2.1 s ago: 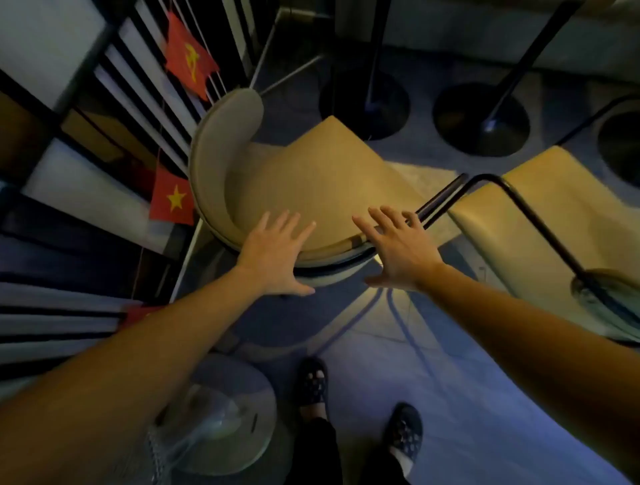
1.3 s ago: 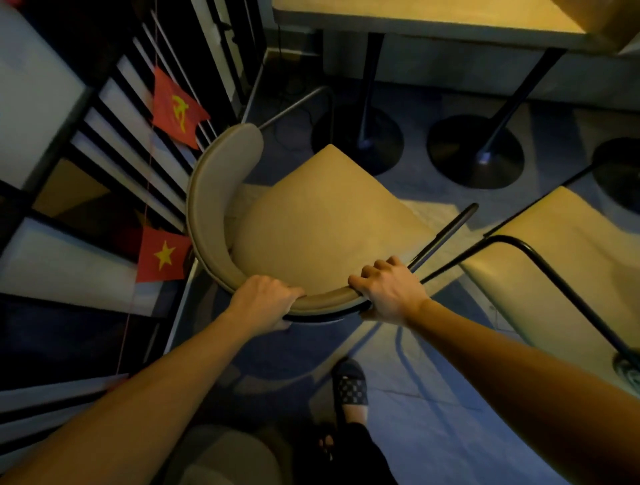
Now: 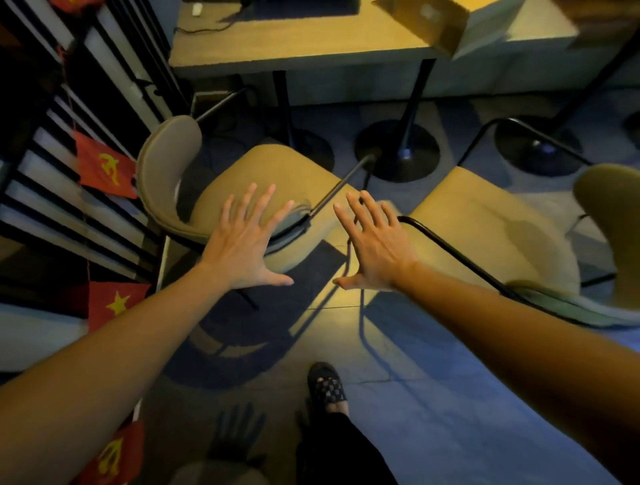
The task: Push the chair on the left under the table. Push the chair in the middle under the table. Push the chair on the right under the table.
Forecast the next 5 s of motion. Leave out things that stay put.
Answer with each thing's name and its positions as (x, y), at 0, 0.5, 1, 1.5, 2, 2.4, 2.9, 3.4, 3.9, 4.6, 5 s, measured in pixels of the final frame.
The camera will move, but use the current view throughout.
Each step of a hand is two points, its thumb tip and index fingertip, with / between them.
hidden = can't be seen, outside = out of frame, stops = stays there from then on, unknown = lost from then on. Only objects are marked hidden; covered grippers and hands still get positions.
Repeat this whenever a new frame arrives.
beige chair with black metal frame: (505, 240) (505, 240) (505, 240) (477, 242) (478, 200) (477, 187) stops
left hand: (294, 283)/(289, 199) (491, 307)/(509, 217) (579, 333)/(589, 262) (566, 313)/(547, 283) (546, 237)/(531, 217) (542, 214)/(528, 195) (619, 218)/(618, 152) outside outside outside outside
right hand: (333, 283)/(341, 202) (547, 317)/(579, 236) outside (629, 320)/(626, 298) (602, 245)/(599, 226) (596, 219)/(590, 200) (637, 216)/outside outside outside outside outside

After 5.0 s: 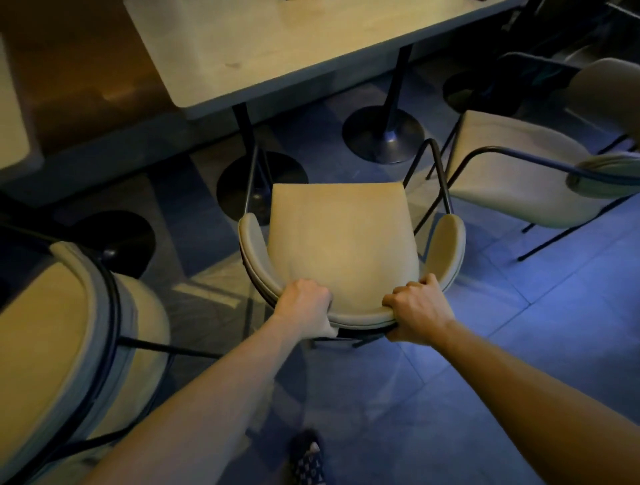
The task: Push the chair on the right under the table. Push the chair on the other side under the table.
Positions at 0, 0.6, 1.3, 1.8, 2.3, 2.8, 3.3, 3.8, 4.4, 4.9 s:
beige chair with black metal frame: (345, 252) (325, 235) stops
beige chair with black metal frame: (540, 165) (540, 165) (540, 165) (540, 165) (540, 165) (557, 155) (556, 127) (561, 104) (633, 63) (571, 96)
left hand: (337, 328)/(320, 314) (304, 295)/(293, 274) (412, 303)/(401, 217) (622, 239)/(592, 158) outside outside/(621, 150) (625, 155)/(588, 146) (609, 137)/(573, 130) outside outside/(604, 123)
right hand: (385, 333)/(393, 310) (346, 302)/(355, 279) (439, 293)/(467, 211) outside outside outside outside (639, 127)/(624, 115) outside (635, 97)/(610, 91)

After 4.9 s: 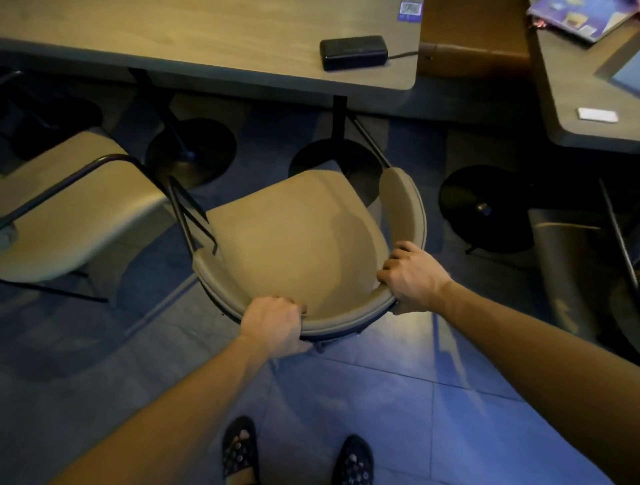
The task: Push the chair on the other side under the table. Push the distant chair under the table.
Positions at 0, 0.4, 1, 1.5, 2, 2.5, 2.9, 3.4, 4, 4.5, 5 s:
beige chair with black metal frame: (70, 210) (70, 210) (70, 210) (70, 210) (70, 210) (70, 210) (70, 210) (70, 210) (70, 210) (82, 206) (91, 210)
beige chair with black metal frame: (303, 245) (302, 250) (308, 282) (316, 239) (321, 223) stops
left hand: (314, 342)/(302, 306) (296, 352)/(283, 323) (228, 360)/(230, 336) (251, 308)/(244, 278) (260, 277)/(252, 252) (260, 295)/(245, 213) (105, 319)/(48, 225) outside outside outside outside
right hand: (387, 312)/(376, 280) (376, 326)/(380, 297) (329, 418)/(341, 375) (333, 322)/(345, 295) (331, 290)/(345, 266) (310, 307)/(331, 221) (172, 305)/(185, 199) outside outside outside outside

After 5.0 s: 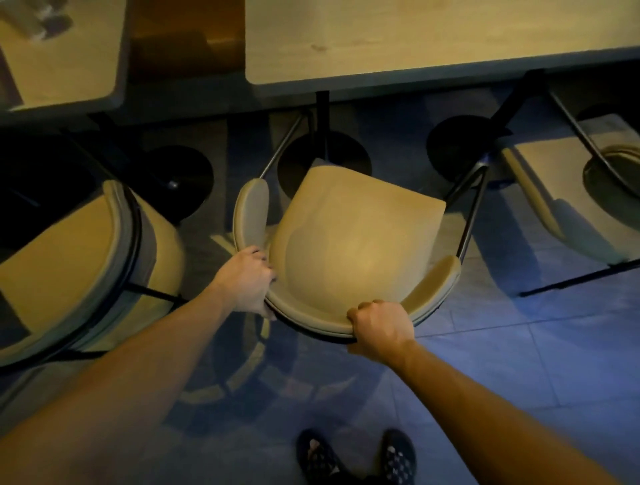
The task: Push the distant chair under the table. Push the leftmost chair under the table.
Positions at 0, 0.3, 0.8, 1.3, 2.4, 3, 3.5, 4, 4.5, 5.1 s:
beige chair with black metal frame: (85, 275) (85, 275) (85, 275) (85, 275) (85, 275) (85, 275) (85, 275) (93, 271) (94, 279) (110, 277)
beige chair with black metal frame: (352, 245) (349, 246) (344, 249) (346, 223) (337, 209) stops
left hand: (280, 323)/(269, 283) (296, 334)/(270, 298) (332, 348)/(314, 288) (349, 292)/(321, 265) (198, 366)/(131, 280) outside (21, 366)/outside (38, 362)/(14, 353) outside outside
right hand: (347, 343)/(357, 321) (370, 343)/(376, 320) (403, 332)/(391, 289) (410, 277)/(412, 256) (250, 337)/(222, 243) (18, 373)/outside (89, 324)/(38, 275) (111, 313)/(112, 291) (68, 364)/(88, 334) (47, 369)/(62, 338)

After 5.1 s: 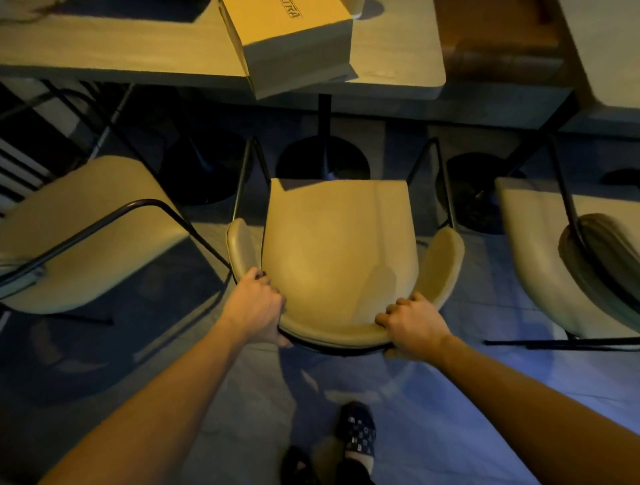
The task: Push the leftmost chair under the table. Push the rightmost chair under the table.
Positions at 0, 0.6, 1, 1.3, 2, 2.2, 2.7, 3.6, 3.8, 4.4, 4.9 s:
beige chair with black metal frame: (85, 232) (85, 232) (85, 232) (85, 232) (85, 232) (85, 232) (85, 232) (99, 223) (97, 227) (111, 193) (112, 194)
beige chair with black metal frame: (340, 260) (325, 221) (325, 221) (335, 222) stops
left hand: (296, 347)/(275, 309) (274, 282)/(258, 253) (265, 282)/(262, 217) (204, 294)/(194, 205) outside outside outside outside outside outside outside
right hand: (383, 352)/(381, 321) (348, 288)/(354, 265) (334, 300)/(340, 251) (258, 308)/(290, 228) outside outside outside (41, 263)/(39, 224) (7, 285)/(22, 256) (44, 236)/(56, 219) (53, 233)/(64, 215)

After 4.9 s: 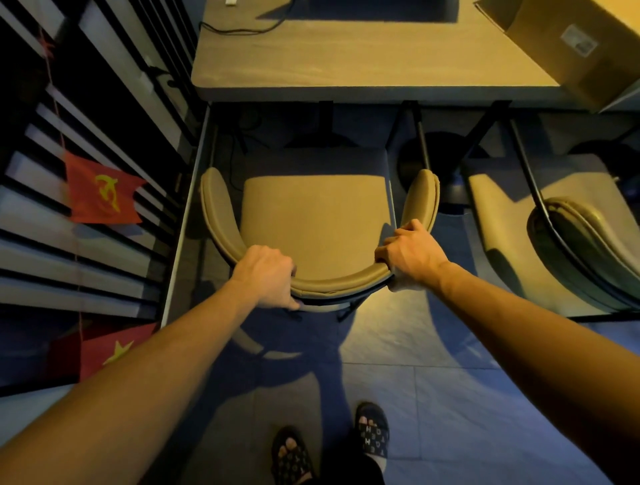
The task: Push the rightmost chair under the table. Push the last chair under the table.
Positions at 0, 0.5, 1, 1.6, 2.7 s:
left hand: (307, 302)/(287, 272) (350, 303)/(330, 208) (582, 298)/(565, 193) outside outside/(639, 267)
right hand: (385, 286)/(381, 263) (408, 293)/(428, 213) (624, 303)/outside outside outside

